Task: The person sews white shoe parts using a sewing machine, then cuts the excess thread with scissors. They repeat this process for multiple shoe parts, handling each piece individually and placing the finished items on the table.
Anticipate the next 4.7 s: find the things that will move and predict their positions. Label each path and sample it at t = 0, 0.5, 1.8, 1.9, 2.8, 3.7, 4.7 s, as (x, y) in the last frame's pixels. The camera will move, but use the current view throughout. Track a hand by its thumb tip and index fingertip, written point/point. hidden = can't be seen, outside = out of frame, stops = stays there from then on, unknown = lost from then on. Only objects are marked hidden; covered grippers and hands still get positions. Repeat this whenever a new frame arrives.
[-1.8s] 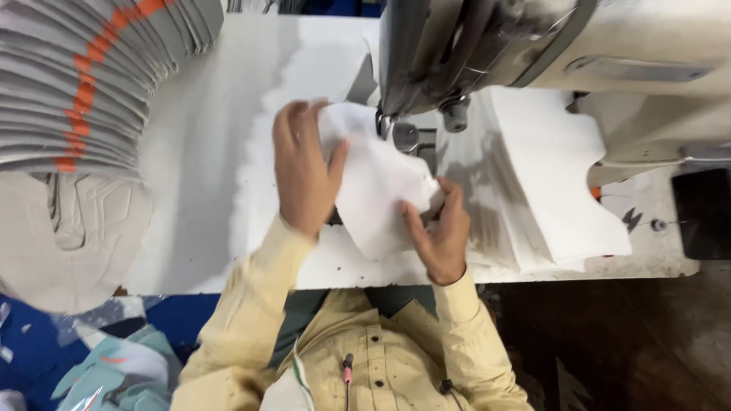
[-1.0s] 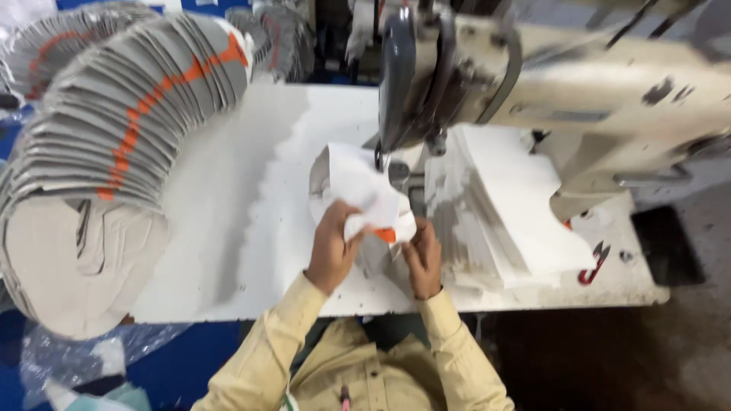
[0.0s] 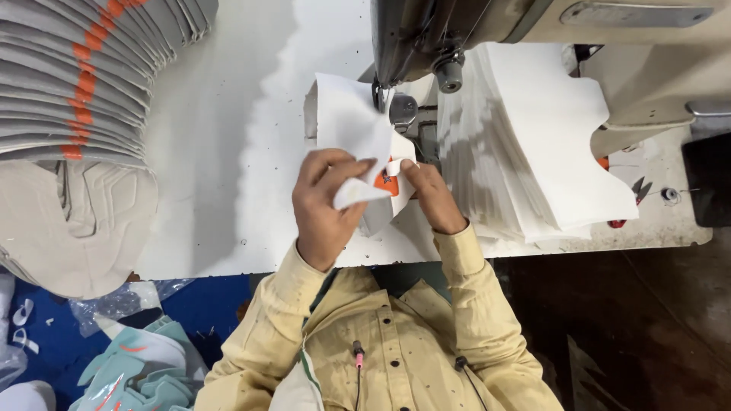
shoe upper with white lining piece: (358, 146) (356, 144) (336, 95) (336, 96) (336, 115) (344, 136) (359, 142)
left hand: (369, 186)/(366, 164) (379, 192)/(383, 166) (334, 120)/(343, 113) (335, 132)/(345, 121) (351, 148)/(360, 128) (349, 176)/(355, 151) (403, 181)/(403, 164)
right hand: (408, 164)/(389, 176) (396, 171)/(393, 177) (365, 133)/(339, 136) (365, 135)/(342, 144) (355, 170)/(351, 157) (379, 193)/(387, 173) (413, 164)/(414, 155)

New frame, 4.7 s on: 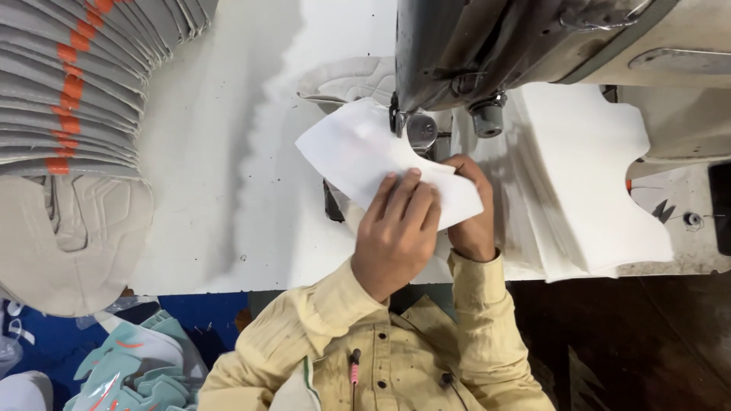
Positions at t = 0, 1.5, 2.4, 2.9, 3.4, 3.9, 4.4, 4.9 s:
shoe upper with white lining piece: (379, 160) (369, 122) (367, 114) (363, 120) (362, 108) (361, 113) (358, 91) (345, 109)
left hand: (428, 210)/(428, 191) (390, 189)/(394, 143) (391, 174)/(394, 144) (396, 186)/(396, 171) (382, 158)/(380, 151) (385, 165)/(387, 156) (386, 138)/(382, 131) (381, 159)/(382, 143)
right hand: (436, 184)/(437, 174) (382, 209)/(392, 166) (378, 199)/(387, 164) (373, 201)/(382, 168) (365, 189)/(368, 172) (379, 174)/(374, 157) (374, 154)/(368, 146) (388, 171)/(386, 156)

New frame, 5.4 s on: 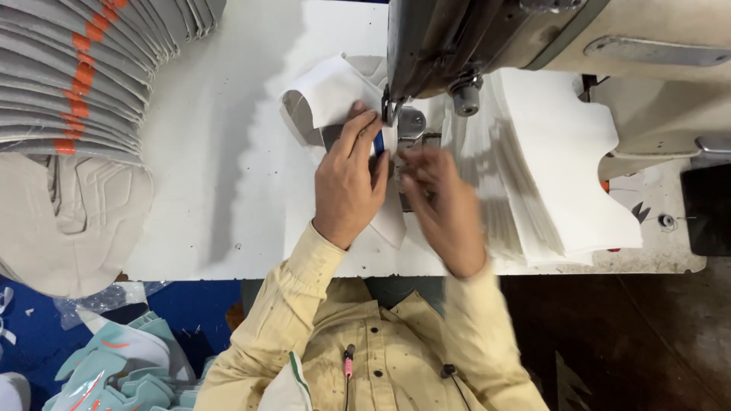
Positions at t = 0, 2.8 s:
shoe upper with white lining piece: (343, 114) (397, 92)
left hand: (385, 153)/(378, 121) (347, 269)/(350, 262)
right hand: (418, 177)/(426, 155) outside

